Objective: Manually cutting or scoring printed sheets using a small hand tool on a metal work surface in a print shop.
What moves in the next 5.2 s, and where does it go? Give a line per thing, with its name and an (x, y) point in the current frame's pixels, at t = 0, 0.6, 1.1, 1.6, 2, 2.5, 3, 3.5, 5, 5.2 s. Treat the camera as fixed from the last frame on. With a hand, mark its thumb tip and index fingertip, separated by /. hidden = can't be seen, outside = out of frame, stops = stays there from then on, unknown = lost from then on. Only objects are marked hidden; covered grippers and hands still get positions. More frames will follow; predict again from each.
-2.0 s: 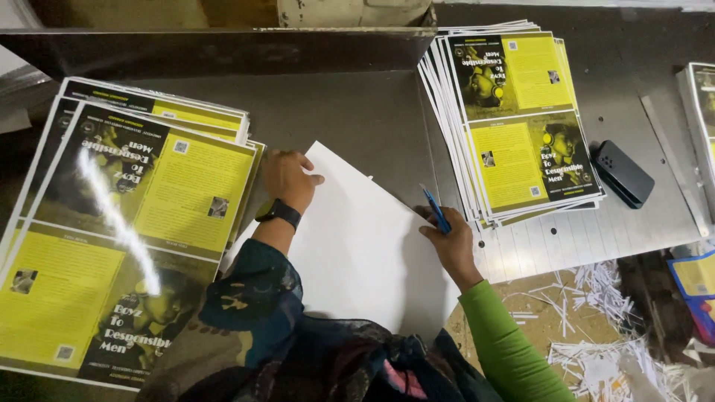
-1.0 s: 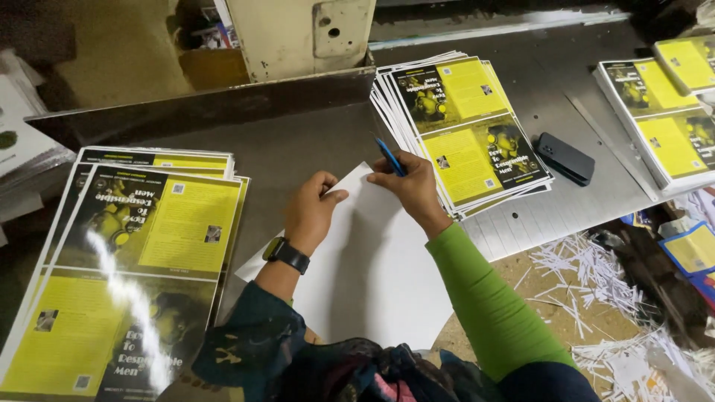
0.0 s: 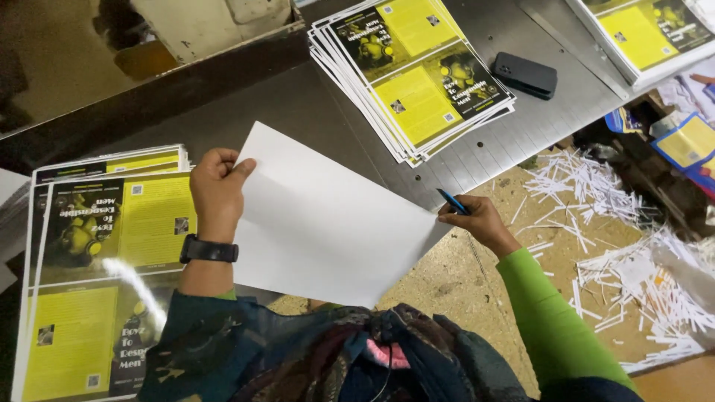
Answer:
blue utility knife: (452, 202) (475, 213) (514, 227) (467, 189) (473, 191) (512, 197) (544, 206) (556, 207) (493, 219) (491, 224)
yellow and black printed cover sheet: (324, 223) (321, 228) (315, 228) (359, 220) (375, 223) (408, 233) (444, 194) (463, 176) (383, 187) (388, 185)
left hand: (253, 161)/(240, 157) (243, 168)/(230, 165) (240, 169)/(226, 166) (335, 177)/(330, 165) (324, 201)/(303, 177) (326, 247)/(324, 243) (344, 282)/(341, 273) (326, 258)/(319, 249) (315, 229)/(286, 248) (322, 229)/(298, 248)
right hand: (437, 221)/(441, 214) (459, 232)/(462, 221) (499, 252)/(509, 223) (431, 207)/(446, 187) (445, 209)/(452, 206) (480, 210)/(489, 211) (521, 199)/(527, 208) (530, 201)/(539, 204) (466, 232)/(468, 236) (466, 232)/(470, 239)

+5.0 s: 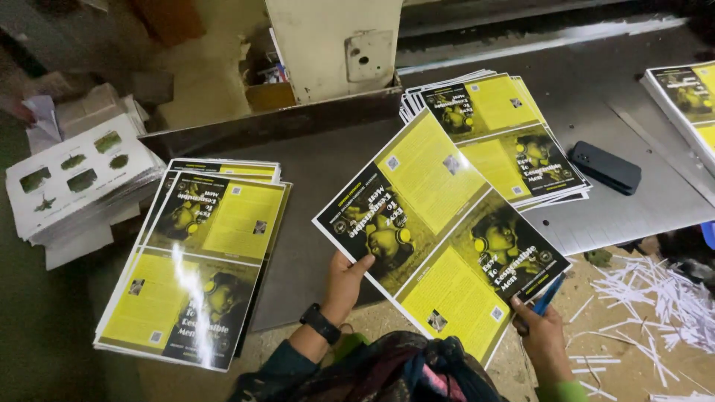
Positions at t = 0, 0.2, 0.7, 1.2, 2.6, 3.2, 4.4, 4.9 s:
blue utility knife: (547, 295) (545, 300) (551, 286) (551, 262) (549, 262) (540, 257) stops
yellow and black printed cover sheet: (441, 234) (445, 234) (441, 219) (450, 179) (415, 203) (413, 206) (415, 211) (415, 213)
left hand: (370, 256)/(340, 266) (376, 258)/(351, 269) (359, 249)/(344, 228) (391, 260)/(387, 228) (390, 259)/(387, 235) (397, 262)/(392, 232) (402, 269)/(395, 236) (403, 271)/(399, 243)
right hand: (516, 301)/(518, 305) (516, 302)/(519, 310) (513, 286)/(522, 285) (509, 264)/(520, 260) (510, 255)/(510, 245) (495, 262)/(514, 243) (498, 266)/(512, 244) (501, 267)/(514, 246)

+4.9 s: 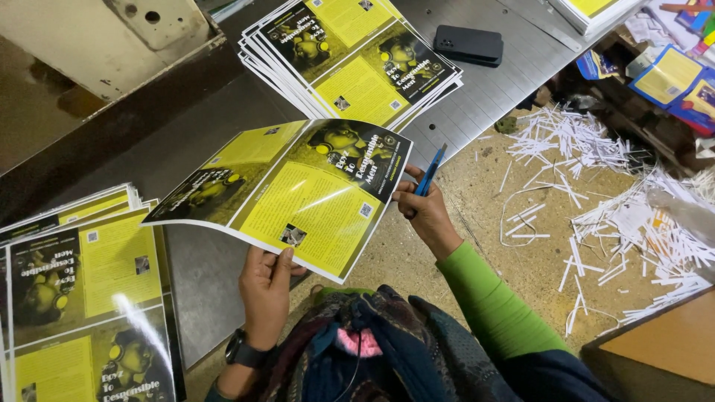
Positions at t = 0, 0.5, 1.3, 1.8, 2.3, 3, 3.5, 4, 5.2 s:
blue utility knife: (430, 173) (422, 173) (459, 87) (470, 76) (328, 180) (344, 200) (325, 199) (334, 198) (322, 182)
yellow and black printed cover sheet: (285, 182) (284, 191) (370, 62) (361, 57) stops
yellow and black printed cover sheet: (89, 324) (89, 324) (55, 330) (58, 335) (112, 314) (193, 276) (177, 259) (176, 259) (162, 241)
left hand: (289, 253)/(275, 225) (296, 263)/(292, 245) (172, 304)/(173, 301) (185, 303)/(145, 299) (215, 313)/(203, 290) (287, 302)/(275, 275) (266, 211)/(244, 176) (159, 213)/(167, 226) (251, 203)/(237, 165)
right hand: (395, 196)/(402, 167) (390, 194)/(395, 168) (426, 101)/(440, 96) (439, 90)/(467, 87) (312, 174)/(307, 186) (329, 224)/(332, 220) (307, 229)/(314, 211) (316, 222)/(322, 212) (322, 196)/(321, 186)

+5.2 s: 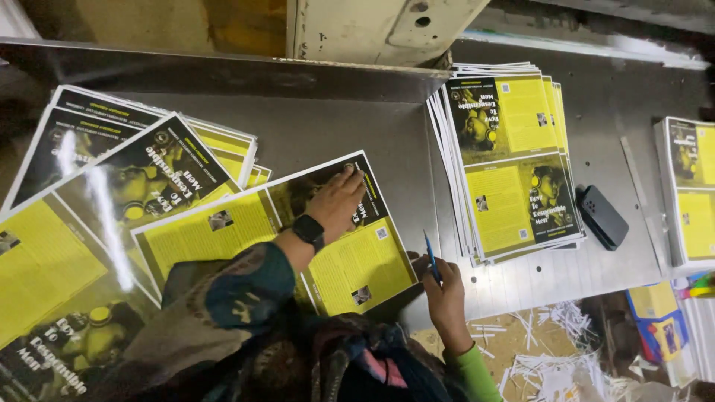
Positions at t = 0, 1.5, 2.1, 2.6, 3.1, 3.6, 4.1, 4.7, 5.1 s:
blue utility knife: (432, 260) (380, 176) (387, 166) (389, 176) stops
yellow and black printed cover sheet: (279, 246) (280, 234) (277, 230) (279, 232) (281, 230) stops
left hand: (348, 228)/(361, 186) (349, 195)/(359, 164) (352, 181)/(367, 146) (365, 160)/(369, 149) (374, 148)/(361, 141) (373, 137)/(358, 139) (367, 135)/(360, 138) stops
right hand: (426, 275)/(425, 261) (378, 181)/(381, 177) (388, 177)/(393, 171) (389, 187)/(395, 183) (389, 186)/(394, 182) (389, 185)/(393, 176) (389, 182)/(389, 173) stops

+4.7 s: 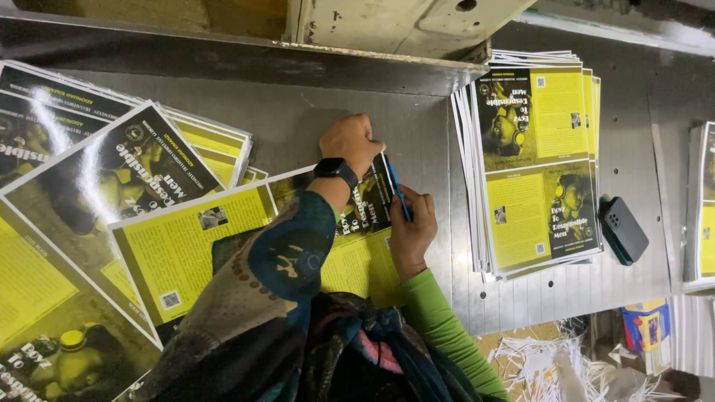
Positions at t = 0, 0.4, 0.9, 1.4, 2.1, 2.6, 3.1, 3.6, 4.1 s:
blue utility knife: (398, 190) (396, 188) (396, 187) (398, 192) (411, 216) (418, 182) (418, 162) (412, 179) (419, 189)
left hand: (375, 145)/(368, 145) (375, 143)/(368, 144) (377, 141)/(367, 145) (374, 142)/(367, 143) (374, 139)/(367, 140) (367, 150)/(378, 146) (366, 162)/(373, 149) (375, 151)/(382, 147) (372, 148)/(381, 145)
right hand: (398, 196)/(400, 188) (397, 192)/(397, 184) (395, 192)/(396, 184) (396, 199)/(396, 192) (413, 227)/(413, 213) (419, 192)/(421, 179) (424, 177)/(426, 163) (414, 189)/(415, 174) (424, 203)/(420, 191)

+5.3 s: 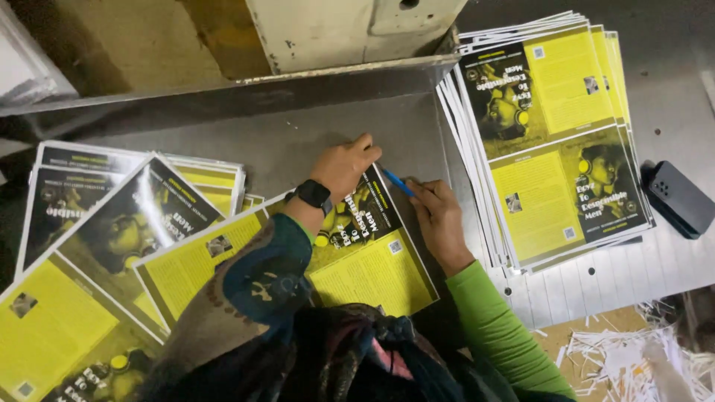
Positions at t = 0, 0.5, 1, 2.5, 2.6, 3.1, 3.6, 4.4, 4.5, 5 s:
blue utility knife: (398, 183) (402, 187) (397, 185) (406, 170) (403, 173) (440, 187) (516, 237) (468, 308) (461, 313) (454, 318)
left hand: (361, 156)/(378, 154) (360, 155)/(376, 149) (359, 152)/(375, 150) (349, 143)/(350, 147) (338, 138)/(339, 140) (391, 211)/(388, 207) (454, 358)/(447, 351) (324, 328)/(334, 320) (346, 324)/(359, 316) (420, 326)/(429, 295)
right hand: (410, 199)/(406, 183) (407, 201)/(408, 188) (402, 199)/(401, 184) (416, 180)/(414, 167) (413, 183)/(412, 170) (439, 198)/(443, 185) (519, 257)/(517, 250) (471, 324)/(475, 318) (464, 329)/(466, 319) (458, 334)/(458, 317)

